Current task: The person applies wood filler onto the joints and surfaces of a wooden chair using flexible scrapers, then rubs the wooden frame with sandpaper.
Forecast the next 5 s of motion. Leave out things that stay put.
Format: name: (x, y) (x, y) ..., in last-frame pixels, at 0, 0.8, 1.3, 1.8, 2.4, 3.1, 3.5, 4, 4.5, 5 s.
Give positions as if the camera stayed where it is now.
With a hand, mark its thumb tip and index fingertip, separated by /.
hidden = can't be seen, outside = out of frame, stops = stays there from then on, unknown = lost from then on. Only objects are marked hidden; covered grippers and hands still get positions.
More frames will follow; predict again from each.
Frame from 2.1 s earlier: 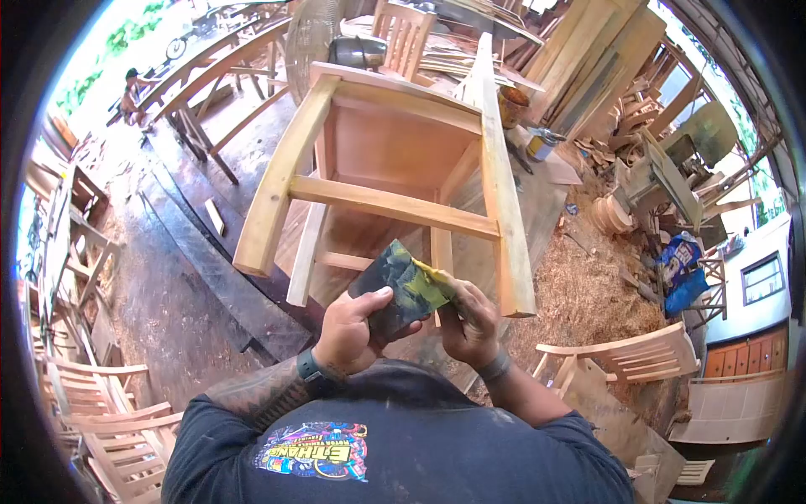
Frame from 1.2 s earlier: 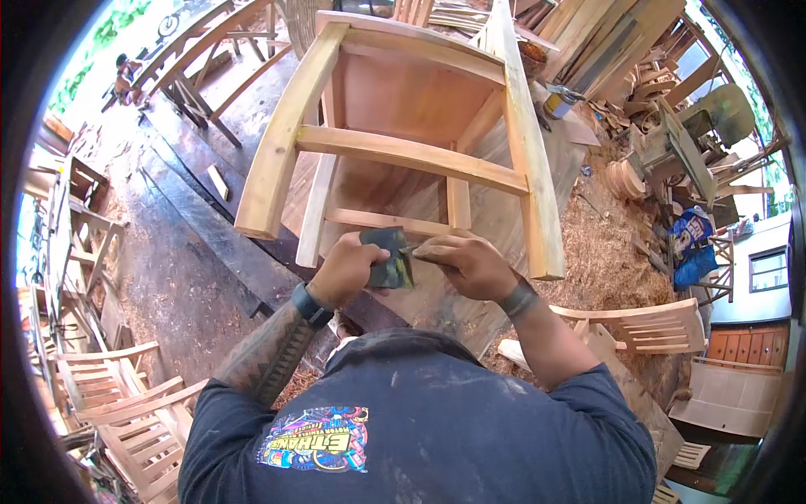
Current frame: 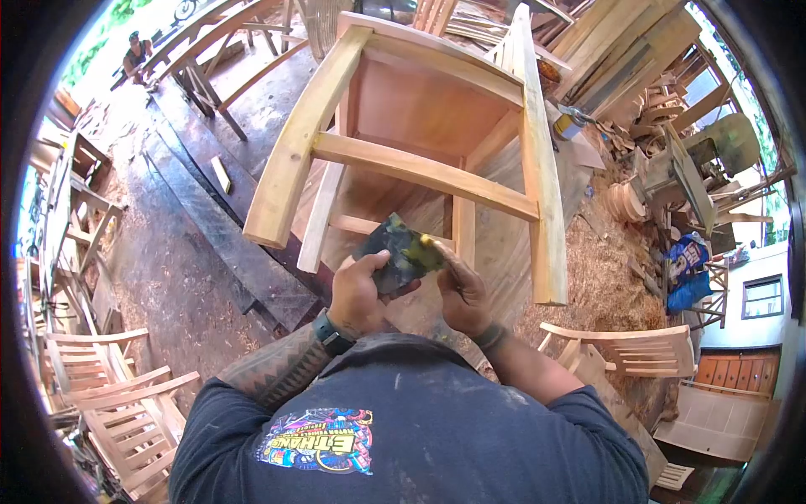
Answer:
large dark flexible scraper: (398, 255) (408, 259) (376, 300) (293, 196) (284, 188) (267, 174) (273, 181) (265, 182) (257, 183) (274, 146)
small dark flexible scraper: (443, 255) (438, 278) (465, 258) (472, 230) (477, 209) (475, 220) (474, 227) (472, 231) (469, 236) (467, 240)
left hand: (381, 252)/(395, 245) (408, 269)/(414, 245) (375, 310)/(385, 289) (292, 159)/(296, 127) (273, 161)/(264, 137) (253, 167)/(237, 141) (255, 171)/(238, 144) (265, 174)/(251, 145) (236, 178)/(241, 144) (263, 159)/(255, 153)
right hand: (439, 274)/(432, 245) (447, 272)/(431, 261) (473, 257)/(464, 248) (482, 179)/(478, 165) (483, 209)/(475, 199) (472, 182)/(465, 174) (482, 225)/(473, 219) (469, 182)/(463, 169) (465, 185)/(460, 171) (473, 247)/(466, 234)

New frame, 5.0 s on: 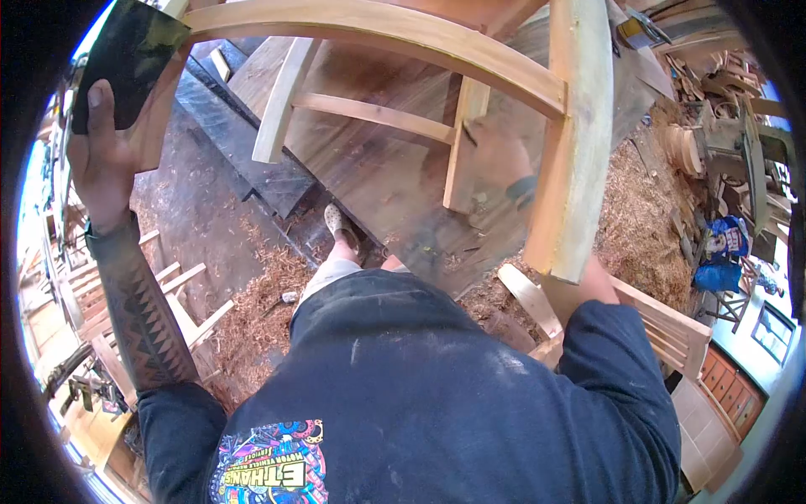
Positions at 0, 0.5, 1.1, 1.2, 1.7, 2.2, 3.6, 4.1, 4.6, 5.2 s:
large dark flexible scraper: (130, 60) (132, 61) (133, 74) (137, 75) (150, 80) (134, 79) (131, 70) (143, 55) (138, 58) (108, 95)
small dark flexible scraper: (470, 131) (479, 172) (494, 155) (489, 139) (462, 172) (479, 102) (471, 161) (476, 212) (454, 216) (476, 168)
left hand: (103, 90)/(120, 76) (111, 89)/(125, 83) (123, 113)/(108, 81) (121, 109)/(102, 79) (122, 123)/(118, 87) (135, 108)/(114, 79) (121, 88)/(128, 58) (130, 99)/(116, 74) (117, 84)/(141, 55) (108, 144)/(105, 116)
right hand: (477, 142)/(470, 122) (498, 190)/(481, 170) (512, 160)/(493, 141) (503, 150)/(490, 135) (480, 179)/(470, 175) (485, 109)/(475, 98) (484, 176)/(470, 155) (474, 241)/(460, 221) (472, 231)/(456, 221) (489, 161)/(482, 151)

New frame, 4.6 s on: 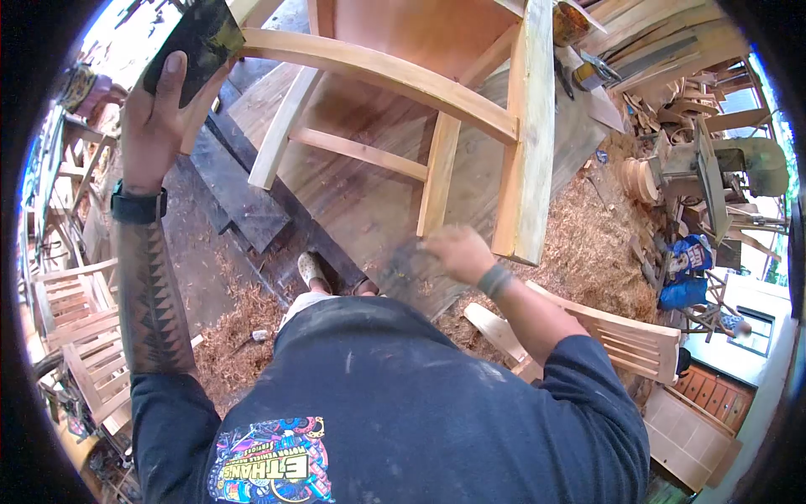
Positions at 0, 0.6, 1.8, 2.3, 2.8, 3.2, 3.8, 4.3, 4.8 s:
large dark flexible scraper: (196, 50) (168, 71) (331, 199) (359, 199) (365, 210) (241, 225) outside outside outside
small dark flexible scraper: (428, 242) (448, 197) (391, 238) (398, 220) (406, 230) (438, 223) (431, 172) (416, 166) hidden
left hand: (180, 65)/(193, 50) (157, 115)/(157, 90) (319, 199)/(335, 173) (358, 217)/(369, 186) (372, 236)/(376, 201) (238, 245)/(260, 206) outside outside outside
right hand: (444, 254)/(430, 247) (459, 190)/(453, 183) (390, 251)/(379, 227) (399, 225)/(390, 202) (409, 236)/(407, 204) (441, 221)/(443, 210) (429, 175)/(435, 172) (408, 169)/(414, 171) (327, 147)/(335, 148)

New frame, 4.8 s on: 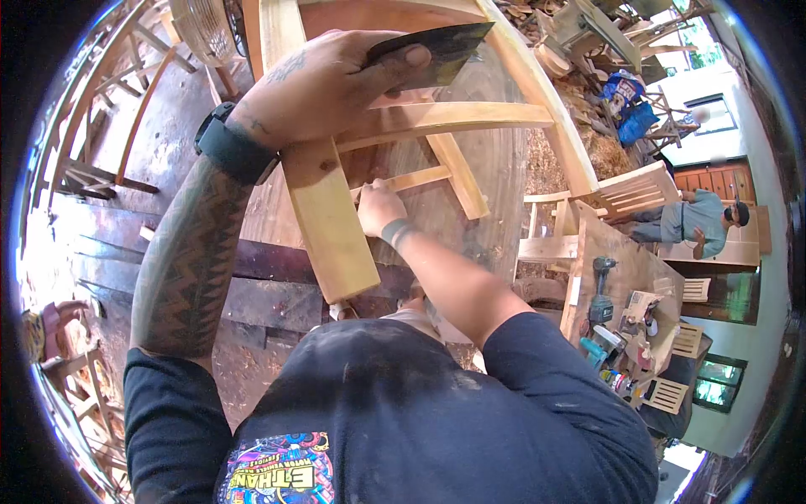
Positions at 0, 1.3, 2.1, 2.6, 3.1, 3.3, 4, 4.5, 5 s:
large dark flexible scraper: (435, 54) (426, 57) (402, 32) (395, 34) (398, 43) (406, 44) stops
small dark flexible scraper: hidden hidden (349, 178) (321, 189) (359, 185) (371, 176) (393, 189) (327, 187) (382, 180)
left hand: (419, 61)/(405, 62) (416, 58)/(402, 68) (398, 17)/(399, 19) (407, 24)/(393, 20) (419, 30)/(395, 30) (420, 29)/(395, 37) (415, 34)/(384, 53) (410, 32)/(376, 33) (420, 34)/(383, 37)
right hand: (366, 201)/(368, 198) (395, 195)/(395, 192) (360, 182)/(344, 181) (338, 203)/(329, 208) (378, 194)/(360, 199) (381, 188)/(368, 191) (410, 193)/(389, 200) (347, 202)/(336, 211) (391, 181)/(379, 184)

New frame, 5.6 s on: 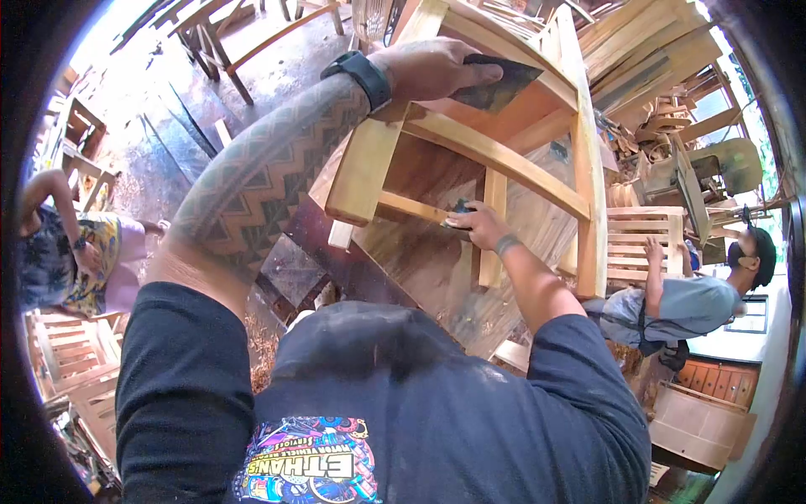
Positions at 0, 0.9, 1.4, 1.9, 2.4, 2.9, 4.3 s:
large dark flexible scraper: (496, 83) (498, 82) (497, 80) (496, 74) (497, 272) (456, 234) (269, 274)
small dark flexible scraper: (458, 215) (455, 231) (472, 237) (493, 244) (627, 271) (524, 257) (373, 277)
left hand: (504, 76)/(480, 72) (507, 72)/(486, 76) (497, 70)/(485, 66) (497, 64)/(490, 73) (483, 233)/(488, 209) (447, 223)/(467, 216) (246, 280)/(266, 241)
right hand: (464, 229)/(447, 220) (472, 243)/(452, 229) (402, 186)/(383, 183) (500, 254)/(493, 236) (631, 290)/(627, 262) (522, 273)/(531, 244) (384, 279)/(357, 270)

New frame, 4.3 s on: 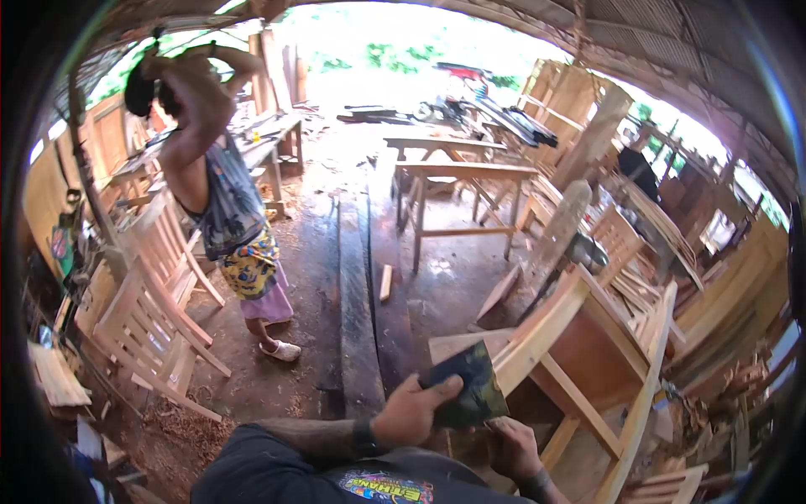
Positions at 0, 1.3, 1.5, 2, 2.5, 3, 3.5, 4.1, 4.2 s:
large dark flexible scraper: (463, 386) (455, 391) (425, 396) (360, 383) (398, 338) (436, 381) outside outside outside
small dark flexible scraper: (486, 426) (497, 479) (487, 474) (507, 347) (442, 420) (454, 472) outside outside hidden
left hand: (456, 380)/(469, 372) (441, 380)/(458, 364) (414, 385)/(433, 379) (357, 375)/(365, 381) (395, 330)/(403, 338) (436, 374)/(443, 381) outside outside outside
right hand: (489, 431)/(482, 417) (496, 489)/(496, 478) (492, 478)/(491, 472) (508, 352)/(508, 349) (449, 428)/(446, 418) (437, 426)/(439, 425) outside outside outside

